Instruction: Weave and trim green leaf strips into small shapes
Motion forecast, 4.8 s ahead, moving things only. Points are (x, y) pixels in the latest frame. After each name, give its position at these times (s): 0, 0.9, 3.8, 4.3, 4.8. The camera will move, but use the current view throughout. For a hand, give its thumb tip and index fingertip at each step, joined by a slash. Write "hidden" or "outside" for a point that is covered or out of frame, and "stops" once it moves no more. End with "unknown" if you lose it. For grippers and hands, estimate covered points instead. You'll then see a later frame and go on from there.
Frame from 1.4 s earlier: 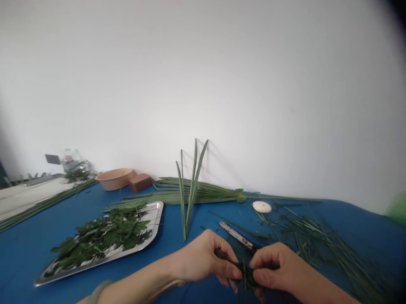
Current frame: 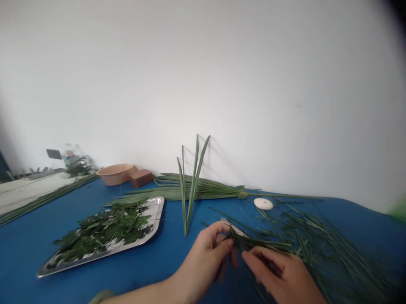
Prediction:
tied bundle of green leaf strips: (237, 240) (244, 248) (251, 267) (249, 276) (245, 256)
left hand: (236, 238)/(239, 240) (243, 241)/(245, 257) (249, 266)/(238, 278) (248, 277)/(243, 278) (237, 245)/(242, 265)
right hand: (246, 248)/(253, 273) (250, 254)/(245, 259) (258, 262)/(283, 303) (263, 283)/outside (257, 254)/(260, 279)

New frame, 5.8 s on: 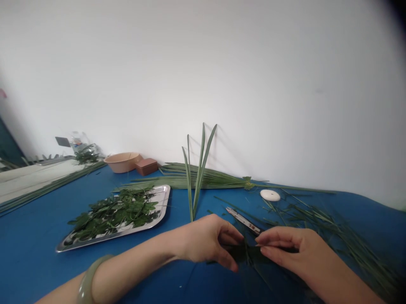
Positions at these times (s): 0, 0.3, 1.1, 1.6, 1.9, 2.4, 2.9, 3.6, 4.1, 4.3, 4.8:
tied bundle of green leaf strips: (248, 253) (246, 249) (250, 257) (250, 259) (244, 239) (246, 244) (247, 246) (248, 243) (254, 252) stops
left hand: (238, 274)/(250, 252) (245, 241)/(247, 239) (251, 265)/(250, 251) (251, 262)/(252, 256) (244, 237)/(243, 237) (250, 242)/(242, 242) (247, 246)/(247, 241) (249, 244)/(246, 241) (254, 254)/(255, 248) (255, 257)/(254, 250) (256, 252)/(253, 244)
right hand: (260, 247)/(253, 245) (259, 248)/(252, 242) (256, 238)/(258, 244) (256, 237)/(252, 232) (275, 221)/(261, 229) (249, 248)/(248, 255) (253, 252)/(254, 262) (272, 238)/(262, 234) (255, 240)/(260, 250) (257, 240)/(258, 247) (258, 236)/(264, 252)

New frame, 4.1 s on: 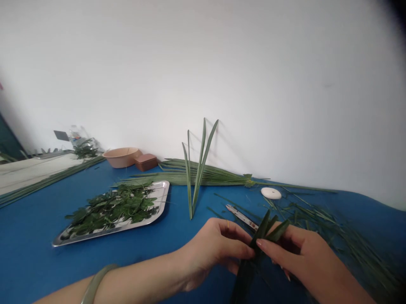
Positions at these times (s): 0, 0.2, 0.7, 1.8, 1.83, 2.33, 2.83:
left hand: (256, 254)/(257, 248) (257, 258)/(255, 250) (258, 252)/(254, 243) (257, 258)/(258, 257) (257, 258)/(257, 257) (253, 256)/(253, 252) (251, 258)/(254, 247)
right hand: (257, 240)/(261, 249) (258, 239)/(259, 246) (260, 235)/(265, 252) (262, 233)/(274, 263) (261, 234)/(271, 261) (253, 242)/(248, 244) (258, 237)/(263, 259)

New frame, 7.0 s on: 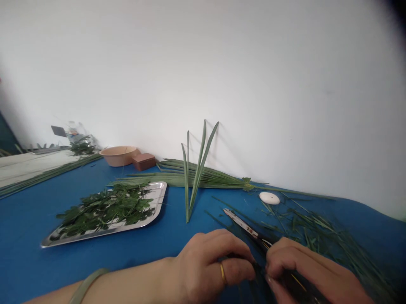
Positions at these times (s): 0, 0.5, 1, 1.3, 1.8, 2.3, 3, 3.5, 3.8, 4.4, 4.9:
tied bundle of green leaf strips: (261, 272) (245, 245) (243, 241) (251, 257) (251, 261) (253, 263) (254, 265) (258, 265) (258, 265) (239, 242) (247, 258)
left hand: (256, 272)/(257, 270) (237, 245)/(246, 249) (244, 244)/(247, 238) (251, 258)/(253, 258) (253, 263)/(250, 260) (252, 257)/(254, 265) (255, 268)/(252, 270) (257, 273)/(259, 264) (254, 275)/(265, 295) (248, 256)/(244, 252) (255, 272)/(258, 267)

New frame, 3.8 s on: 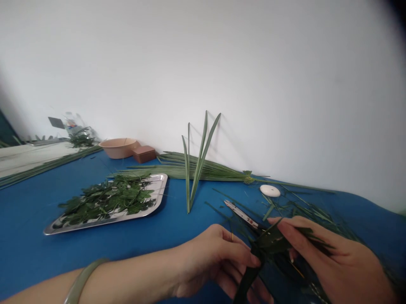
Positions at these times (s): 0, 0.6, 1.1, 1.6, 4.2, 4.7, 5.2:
tied bundle of green leaf strips: (260, 253) (241, 231) (249, 246) (250, 242) (233, 222) (241, 227) (243, 235)
left hand: (256, 262)/(266, 280) (250, 245)/(245, 241) (257, 259)/(260, 254) (249, 238)/(252, 248) (236, 216)/(240, 227) (240, 224)/(246, 226) (245, 232)/(251, 238)
right hand: (279, 226)/(272, 232) (252, 259)/(256, 273) (252, 246)/(252, 255) (261, 253)/(254, 249) unknown

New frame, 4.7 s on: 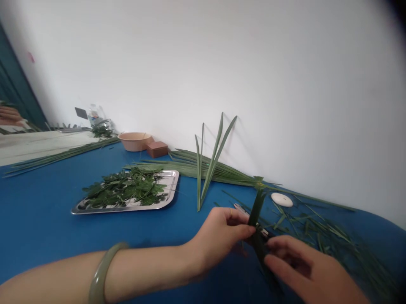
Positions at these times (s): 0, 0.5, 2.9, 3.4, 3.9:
tied bundle of green leaf strips: (256, 232) (258, 241) (259, 237) (256, 241) (253, 240)
left hand: (257, 229)/(262, 231) (261, 238)/(267, 244) (258, 245)/(257, 233) (260, 240)/(257, 240) (256, 238)/(255, 242)
right hand: (274, 255)/(270, 253) (277, 248)/(273, 268) unknown

